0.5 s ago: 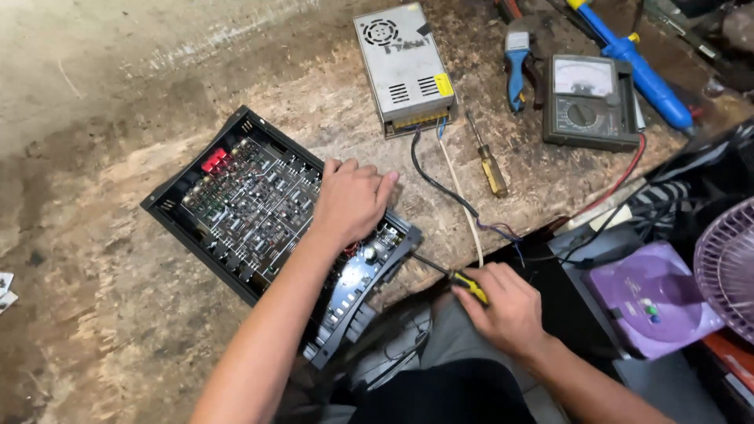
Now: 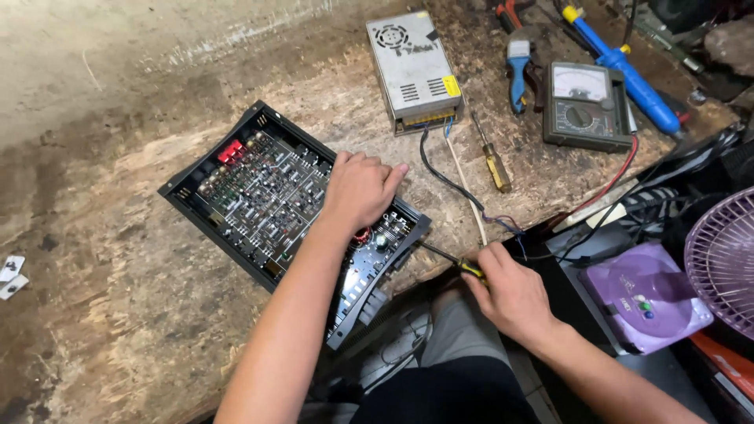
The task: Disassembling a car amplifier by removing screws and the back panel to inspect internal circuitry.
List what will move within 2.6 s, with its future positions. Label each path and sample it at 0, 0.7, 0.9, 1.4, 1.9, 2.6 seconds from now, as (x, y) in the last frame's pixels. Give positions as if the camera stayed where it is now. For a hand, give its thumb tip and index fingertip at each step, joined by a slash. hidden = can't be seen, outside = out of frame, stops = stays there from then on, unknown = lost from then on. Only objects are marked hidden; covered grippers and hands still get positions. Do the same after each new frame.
black car amplifier with exposed circuit board: (295, 218) (268, 227) (264, 225) (182, 256) (194, 247) (188, 240)
black and yellow screwdriver: (464, 266) (431, 227) (421, 226) (421, 196) (417, 191) (426, 188)
left hand: (405, 170)/(386, 191) (364, 194)/(363, 181) (345, 176)/(350, 172) (282, 214)/(302, 170) (303, 213)/(328, 167) (326, 190)/(320, 179)
right hand: (463, 276)/(468, 259) (432, 239)/(436, 227) (426, 240)/(426, 221) (419, 209)/(409, 193) (421, 193)/(397, 195) (415, 196)/(402, 183)

